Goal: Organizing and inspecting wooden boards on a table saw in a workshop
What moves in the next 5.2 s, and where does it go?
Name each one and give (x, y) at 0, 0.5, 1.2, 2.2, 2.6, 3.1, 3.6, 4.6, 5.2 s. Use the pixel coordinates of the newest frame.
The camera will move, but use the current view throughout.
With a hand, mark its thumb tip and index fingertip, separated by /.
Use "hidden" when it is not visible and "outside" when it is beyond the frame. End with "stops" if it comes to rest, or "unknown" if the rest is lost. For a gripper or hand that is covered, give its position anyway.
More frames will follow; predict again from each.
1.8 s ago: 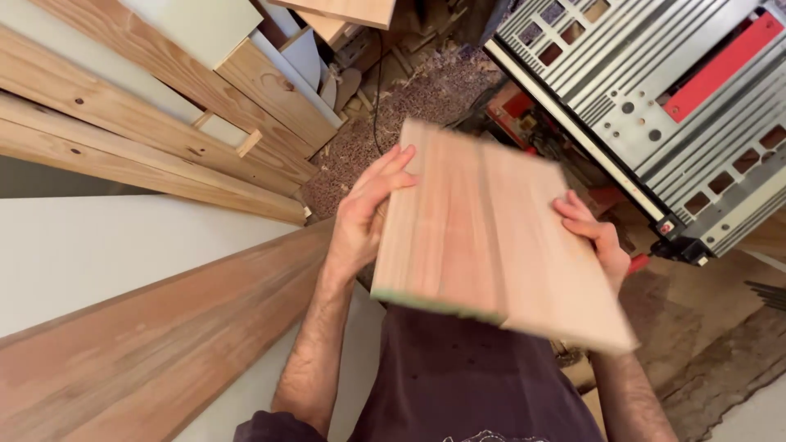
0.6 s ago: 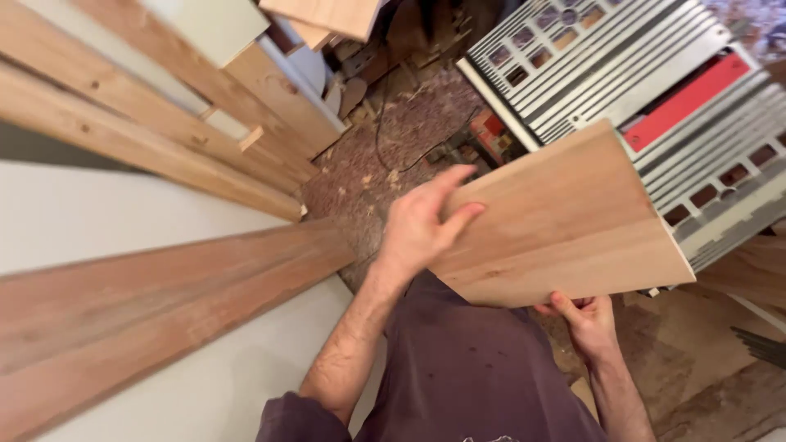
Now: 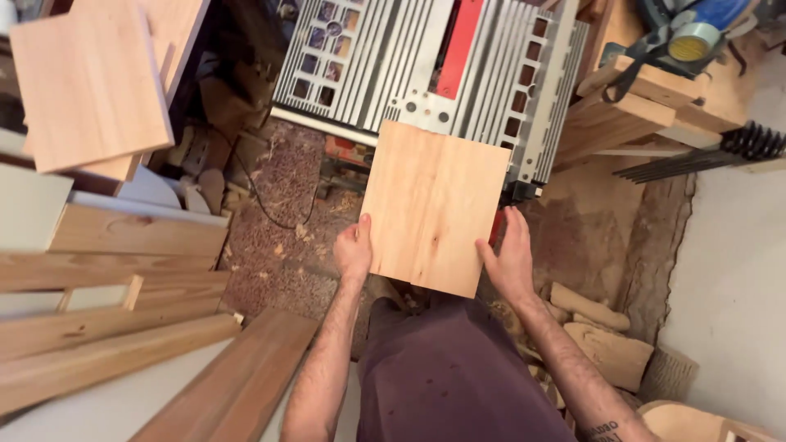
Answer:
wooden panel with dark stripe: (434, 206) (454, 183) (458, 180) (480, 256) (443, 229) (450, 233) (459, 262) (478, 247) (483, 207)
left hand: (364, 216)/(368, 235) (393, 189)/(392, 211) (381, 200)/(382, 219) (392, 329)/(357, 316) (334, 275)/(327, 278) (332, 253)/(330, 259) (378, 279)/(345, 271) (355, 328)/(339, 266) (393, 352)/(361, 281)
right hand: (478, 244)/(506, 209) (464, 201)/(474, 167) (515, 147)/(528, 112) (564, 223)/(558, 218) (590, 219)/(576, 205) (621, 236)/(590, 232) (583, 260)/(566, 206) (603, 257)/(596, 248) (616, 216)/(603, 220)

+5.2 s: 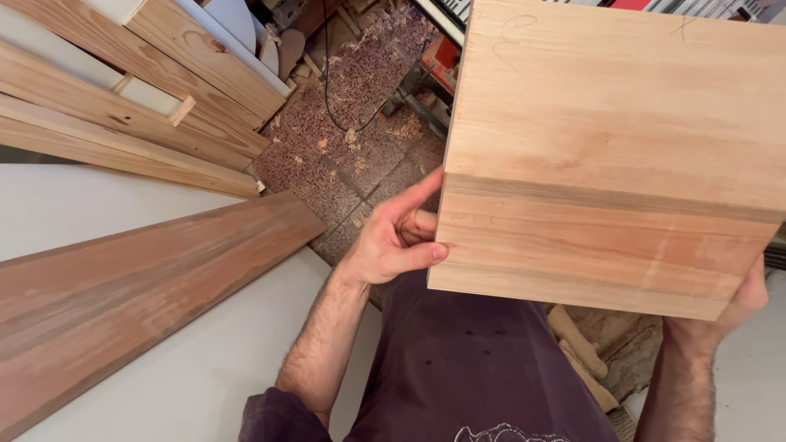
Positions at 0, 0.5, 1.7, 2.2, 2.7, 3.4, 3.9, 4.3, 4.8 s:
wooden panel with dark stripe: (608, 160) (608, 165) (528, 137) (561, 116) (570, 102) (607, 76) (607, 70) (616, 67) (642, 44)
left hand: (441, 253)/(440, 170) (440, 259)/(433, 178) (497, 199)/(482, 188) (533, 182)/(514, 179) (543, 172)/(529, 200) (576, 146)/(573, 175) (576, 146)/(569, 171) (585, 142)/(577, 165) (612, 120)/(608, 147)
right hand: (737, 246)/(719, 243) (732, 239)/(706, 213) (604, 133)/(626, 105) (581, 135)/(624, 85) (582, 133)/(645, 63) (615, 108)/(677, 41) (620, 103)/(686, 34) (630, 94)/(699, 26) (655, 75)/(724, 6)

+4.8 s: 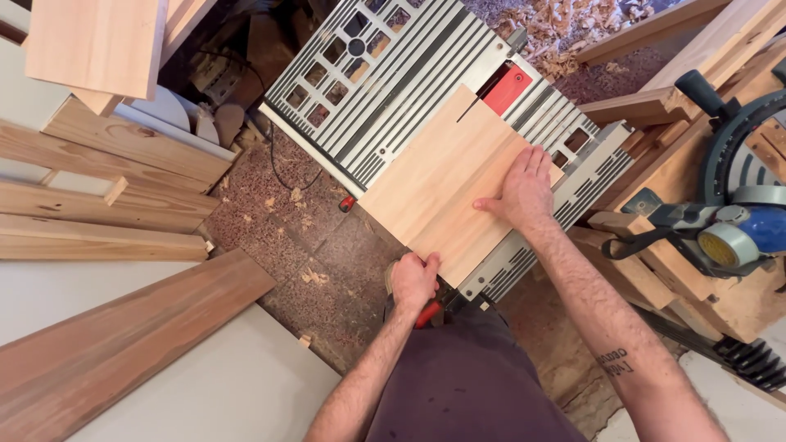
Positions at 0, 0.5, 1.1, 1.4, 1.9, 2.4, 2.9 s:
wooden panel with dark stripe: (458, 184) (477, 165) (501, 139) (506, 133) (518, 121) (527, 107) (543, 92)
left hand: (436, 254)/(435, 279) (453, 239)/(455, 265) (480, 218)/(482, 245) (488, 211)/(488, 237) (502, 194)/(504, 221) (511, 182)/(513, 207) (523, 160)/(525, 189)
right hand: (473, 213)/(529, 151) (492, 195)/(549, 133) (518, 172)/(577, 105) (537, 156)/(577, 71) (560, 127)/(584, 69) (569, 87)/(601, 54) (583, 68)/(616, 33)

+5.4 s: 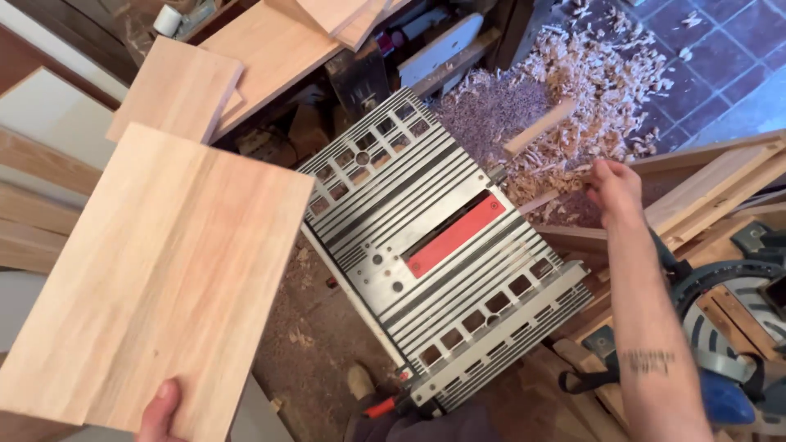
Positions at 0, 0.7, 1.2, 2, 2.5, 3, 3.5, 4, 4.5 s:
wooden panel with dark stripe: (160, 285) (48, 379) outside (78, 137) (161, 115) stops
plain light wooden panel: (176, 91) (176, 91) (176, 91) (191, 115) (128, 287) (223, 324) (301, 362) (325, 367) (353, 347)
left hand: (161, 382)/(159, 362) outside outside outside/(11, 167) (60, 165)/(60, 187) (151, 300)/(172, 283) (242, 387)/(252, 372) (271, 396)/(277, 382) (298, 384)/(298, 403)
right hand: (597, 161)/(595, 163) outside (173, 211)/(184, 220) (162, 175)/(179, 173) (136, 324)/(175, 321) (254, 322)/(273, 314) (341, 370)/(357, 362) (348, 377)/(374, 353) (390, 356)/(419, 329)

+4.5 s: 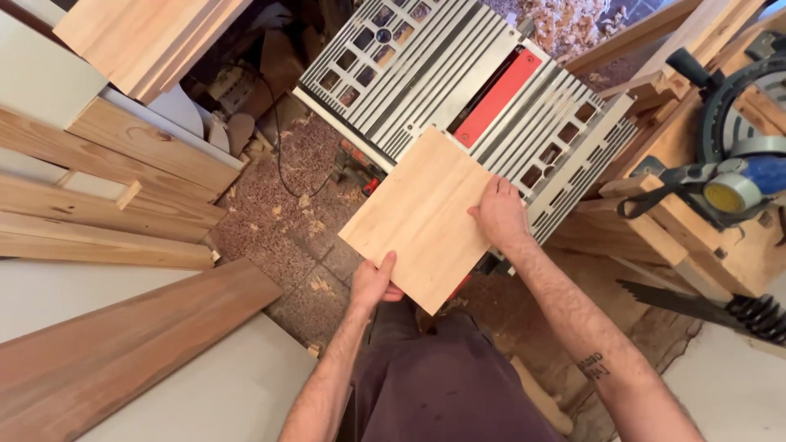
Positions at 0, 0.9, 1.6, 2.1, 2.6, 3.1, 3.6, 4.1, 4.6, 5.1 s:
plain light wooden panel: (427, 219) (445, 189) (459, 170) (469, 160) (479, 148) (488, 139) (503, 120) (514, 107) (525, 95) (536, 86)
left hand: (393, 253)/(393, 276) (418, 232)/(416, 262) (435, 214)/(436, 245) (444, 206)/(445, 235) (461, 202)/(460, 222) (472, 198)/(464, 206) (483, 182)/(475, 190) (494, 168)/(487, 175) (505, 156)/(500, 163) (518, 143)/(512, 151)
right hand: (469, 214)/(496, 178) (488, 189)/(515, 163) (502, 175)/(529, 149) (513, 164)/(539, 138) (522, 153)/(549, 127) (533, 140)/(560, 115) (545, 124)/(573, 99) (557, 110)/(583, 87) (569, 100)/(596, 75) (579, 88)/(608, 63)

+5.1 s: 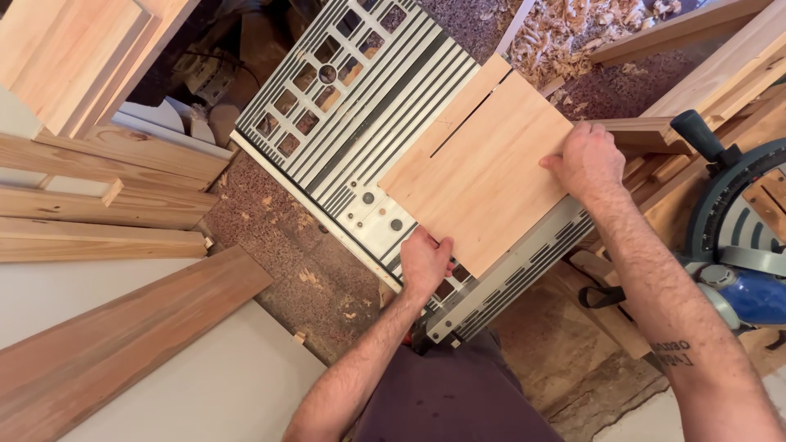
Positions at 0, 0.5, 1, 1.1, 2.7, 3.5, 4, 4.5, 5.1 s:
plain light wooden panel: (485, 166) (502, 152) (518, 139) (521, 136) outside (198, 250) (64, 387) outside outside
thin wooden offcut strip: hidden hidden hidden hidden (490, 75) outside hidden hidden hidden
left hand: (449, 241)/(442, 248) (463, 227)/(456, 234) (475, 212)/(468, 221) (478, 209)/(469, 219) (650, 42)/(600, 37) (219, 363)/(189, 338) outside outside outside
right hand: (543, 163)/(582, 137) (562, 152)/(603, 124) (578, 135)/(622, 108) (581, 132)/(626, 105) unknown

